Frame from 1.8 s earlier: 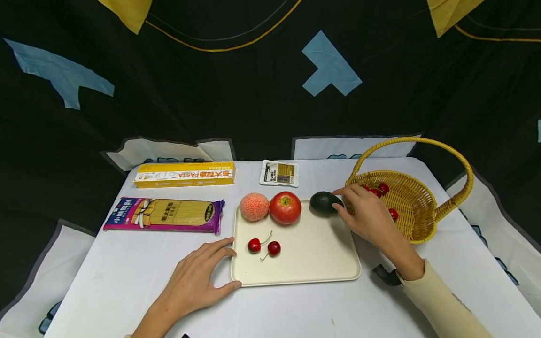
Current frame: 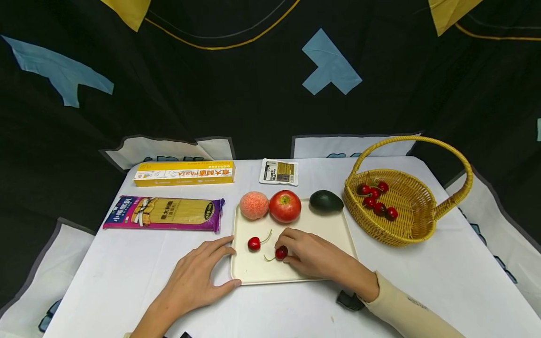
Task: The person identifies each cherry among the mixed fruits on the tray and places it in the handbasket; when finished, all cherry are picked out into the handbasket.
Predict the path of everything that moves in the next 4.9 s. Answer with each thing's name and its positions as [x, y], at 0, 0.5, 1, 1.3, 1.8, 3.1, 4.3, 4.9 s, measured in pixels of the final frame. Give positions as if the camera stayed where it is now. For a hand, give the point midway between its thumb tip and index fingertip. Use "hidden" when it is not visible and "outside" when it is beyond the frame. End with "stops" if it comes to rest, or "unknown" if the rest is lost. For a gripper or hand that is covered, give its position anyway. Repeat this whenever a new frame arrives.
red cherry with stem: [281, 253] [292, 249] [313, 237] [328, 227] [349, 215] [373, 206] hidden hidden
right hand: [275, 254] [284, 252] [304, 242] [319, 232] [341, 218] [363, 207] [364, 200] [328, 202]

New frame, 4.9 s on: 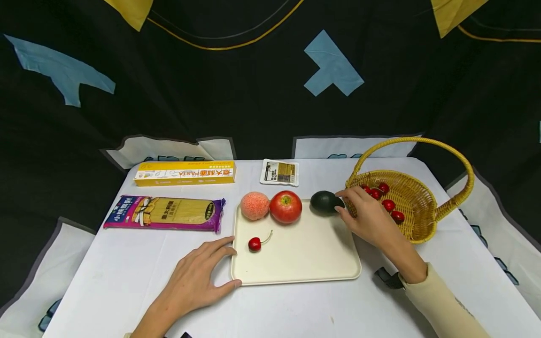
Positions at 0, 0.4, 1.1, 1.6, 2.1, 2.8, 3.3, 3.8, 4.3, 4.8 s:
red cherry with stem: [254, 244] [254, 244] [254, 244] [254, 244] [262, 250] [282, 238] [311, 223] [350, 206] [373, 204] [381, 206]
right hand: [329, 203] [303, 214] [263, 244] [251, 249] [257, 251] [275, 239] [304, 224] [343, 207] [364, 205] [374, 206]

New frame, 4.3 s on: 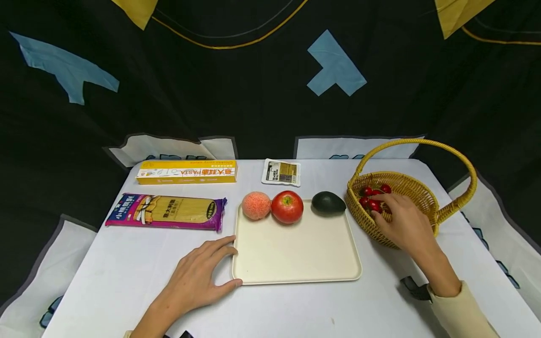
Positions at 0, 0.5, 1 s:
red cherry with stem: [374, 206] [383, 207] [388, 209]
right hand: [366, 206] [376, 207] [380, 209]

